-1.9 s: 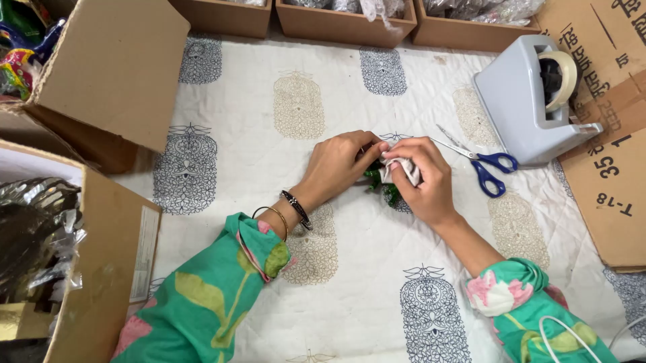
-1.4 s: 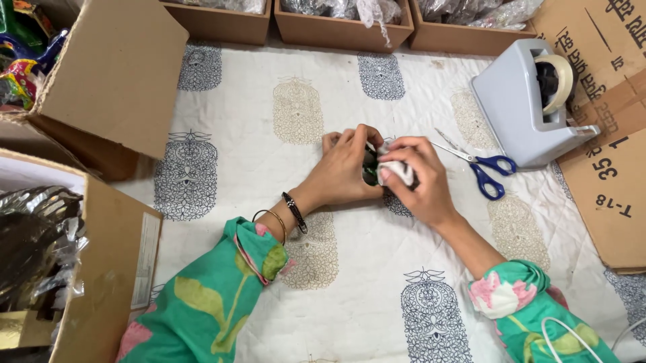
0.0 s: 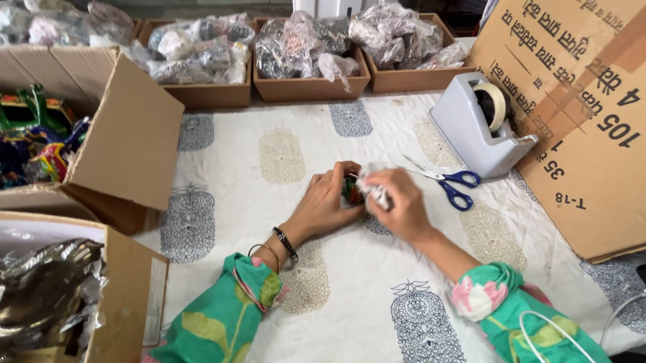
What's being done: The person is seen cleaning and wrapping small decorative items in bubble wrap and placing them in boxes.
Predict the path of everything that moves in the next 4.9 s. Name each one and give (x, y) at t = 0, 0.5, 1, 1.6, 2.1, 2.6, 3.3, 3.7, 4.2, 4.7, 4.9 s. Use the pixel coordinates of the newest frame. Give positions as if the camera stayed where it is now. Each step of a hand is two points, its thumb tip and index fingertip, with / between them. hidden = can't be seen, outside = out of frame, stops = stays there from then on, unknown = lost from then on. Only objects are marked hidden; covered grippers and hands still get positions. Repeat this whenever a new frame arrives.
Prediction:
white cleaning cloth: (374, 190) (366, 194) (365, 191) (373, 191) (382, 183) (391, 174) (376, 187) (370, 191) (377, 187) (387, 186) (388, 186)
left hand: (362, 208)/(355, 168) (357, 205)/(351, 167) (357, 204)/(351, 164) (354, 197)/(351, 175) (363, 195)/(354, 174) (355, 185)/(353, 174) (364, 208)/(354, 167) stops
right hand: (368, 195)/(368, 183) (360, 203)/(359, 192) (361, 200)/(359, 187) (365, 192)/(368, 175) (376, 175)/(373, 170) (396, 164)/(397, 155) (373, 193)/(364, 186) (365, 198)/(361, 186) (378, 196)/(370, 186) (380, 188)/(380, 192) (383, 187)/(384, 190)

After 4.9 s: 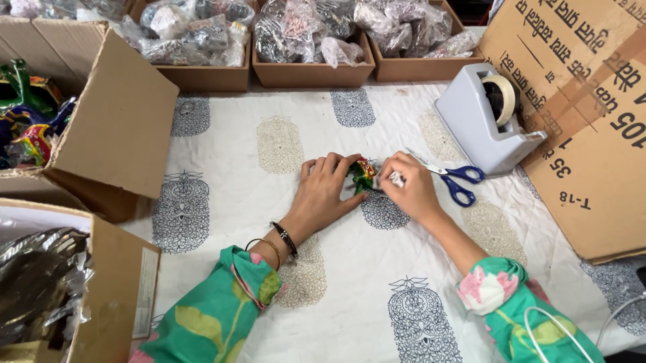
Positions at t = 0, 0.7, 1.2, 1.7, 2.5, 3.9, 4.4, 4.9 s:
white cleaning cloth: (391, 178) (397, 170) (387, 161) (370, 174) (387, 178) (378, 179) (391, 177) (397, 173)
left hand: (365, 198)/(358, 156) (365, 198)/(355, 155) (364, 198)/(351, 151) (362, 199)/(350, 155) (367, 205)/(350, 146) (364, 200)/(359, 163) (367, 199)/(361, 176) (363, 192)/(352, 168)
right hand: (385, 179)/(386, 182) (392, 165)/(390, 157) (385, 165)/(379, 155) (366, 189)/(361, 173) (377, 168)/(375, 159) (370, 181)/(373, 175) (374, 179)/(377, 169) (385, 168)/(377, 159)

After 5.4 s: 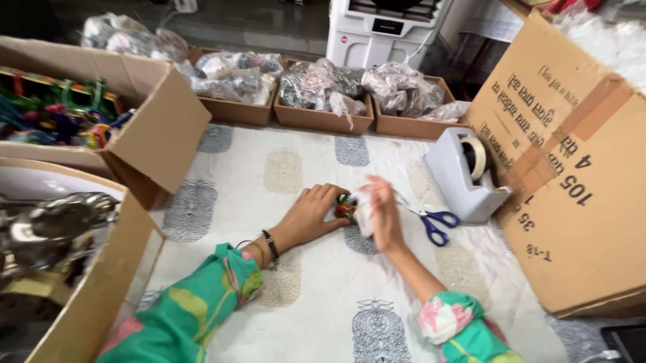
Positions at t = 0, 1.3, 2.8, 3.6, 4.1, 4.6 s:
white cleaning cloth: (364, 210) (364, 210) (358, 216) (376, 212) stops
left hand: (346, 224)/(345, 194) (339, 210)/(333, 188) (348, 230)/(347, 188) (344, 231)/(347, 189) (339, 222)/(343, 189) (342, 223)/(349, 191)
right hand: (376, 195)/(365, 190) (354, 203)/(356, 195) (350, 225)/(347, 204) (372, 215)/(366, 200) stops

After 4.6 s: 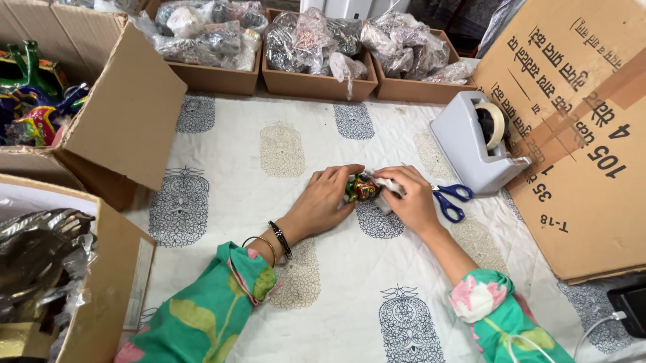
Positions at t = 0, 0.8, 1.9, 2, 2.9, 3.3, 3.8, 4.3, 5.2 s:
white cleaning cloth: (387, 190) (380, 197) (384, 200) (387, 203) (384, 204) (376, 200) (382, 197) (385, 195) (396, 189)
left hand: (353, 205)/(360, 169) (351, 205)/(361, 171) (365, 206)/(360, 179) (365, 206)/(360, 185) (367, 208)/(363, 181) (355, 195)/(362, 175) (349, 194)/(367, 175) (355, 194)/(360, 179) (360, 183)/(345, 172)
right hand: (384, 191)/(378, 175) (378, 196)/(370, 186) (380, 198)/(374, 189) (381, 196)/(376, 191) (377, 200)/(377, 195) (373, 203)/(369, 189) (381, 201)/(375, 190) (382, 194)/(376, 186) (395, 184)/(400, 171)

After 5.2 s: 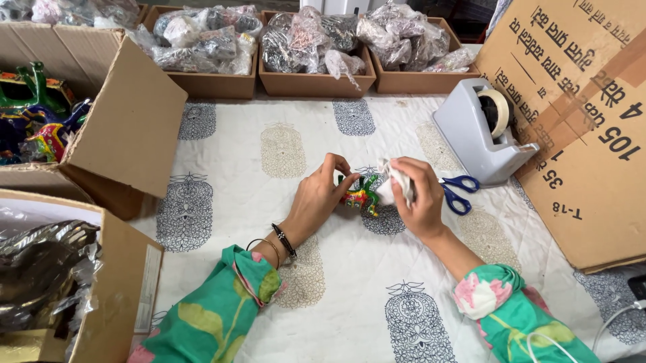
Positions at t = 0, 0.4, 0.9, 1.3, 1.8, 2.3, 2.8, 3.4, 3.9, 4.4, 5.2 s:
small green painted elephant figurine: (360, 196) (364, 193) (359, 187) (354, 183) (355, 182) (358, 177) (353, 172) (364, 176) (355, 178) (357, 177) (369, 184)
white cleaning cloth: (395, 184) (385, 187) (382, 195) (372, 198) (377, 187) (377, 186) (372, 187) (395, 175) (378, 175) (381, 174) (389, 178)
left hand: (358, 179)/(343, 169) (369, 201)/(356, 178) (360, 197)/(357, 165) (352, 193)/(361, 167) (360, 195)/(352, 172) (359, 192)/(345, 173) (356, 186)/(342, 169) (360, 187)/(351, 170) (353, 190)/(351, 161) (354, 191)/(354, 162) (368, 214)/(370, 188)
right hand: (393, 178)/(397, 165) (381, 188)/(378, 177) (379, 191)/(378, 182) (374, 200)/(366, 188) (383, 194)/(367, 174) (387, 184)/(372, 169) (374, 196)/(364, 176) (385, 170)/(399, 159) (372, 184)/(382, 176) (369, 179)/(388, 172) (381, 175)/(387, 176)

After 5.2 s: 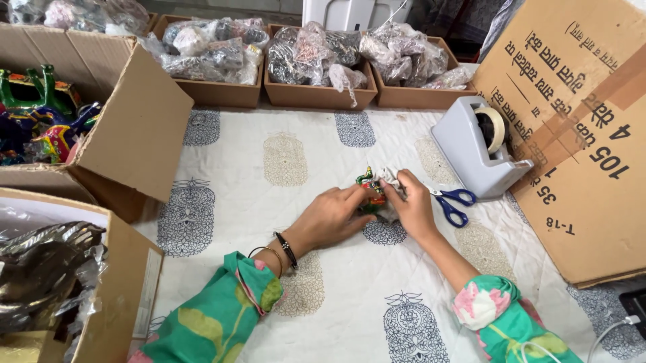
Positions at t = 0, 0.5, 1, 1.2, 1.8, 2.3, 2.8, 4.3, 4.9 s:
small green painted elephant figurine: (371, 193) (363, 192) (356, 188) (362, 187) (369, 190) (358, 187) (360, 190) (359, 196) (364, 189)
white cleaning cloth: (391, 188) (381, 188) (373, 187) (382, 176) (405, 190) (380, 190) (385, 182) (372, 194) (390, 192)
left hand: (371, 222)/(373, 197) (359, 202)/(360, 170) (360, 202)/(361, 179) (355, 195)/(353, 182) (355, 192)/(357, 178) (356, 193)/(357, 179) (358, 193)/(356, 181) (350, 187)/(351, 183) (355, 192)/(354, 180)
right hand: (383, 184)/(389, 185) (372, 195)/(377, 184) (386, 196)/(380, 194) (377, 195)/(382, 184) (391, 180)/(400, 180) (369, 198)/(380, 194) (372, 190)/(381, 183) (358, 210)/(366, 183) (368, 195)/(382, 186)

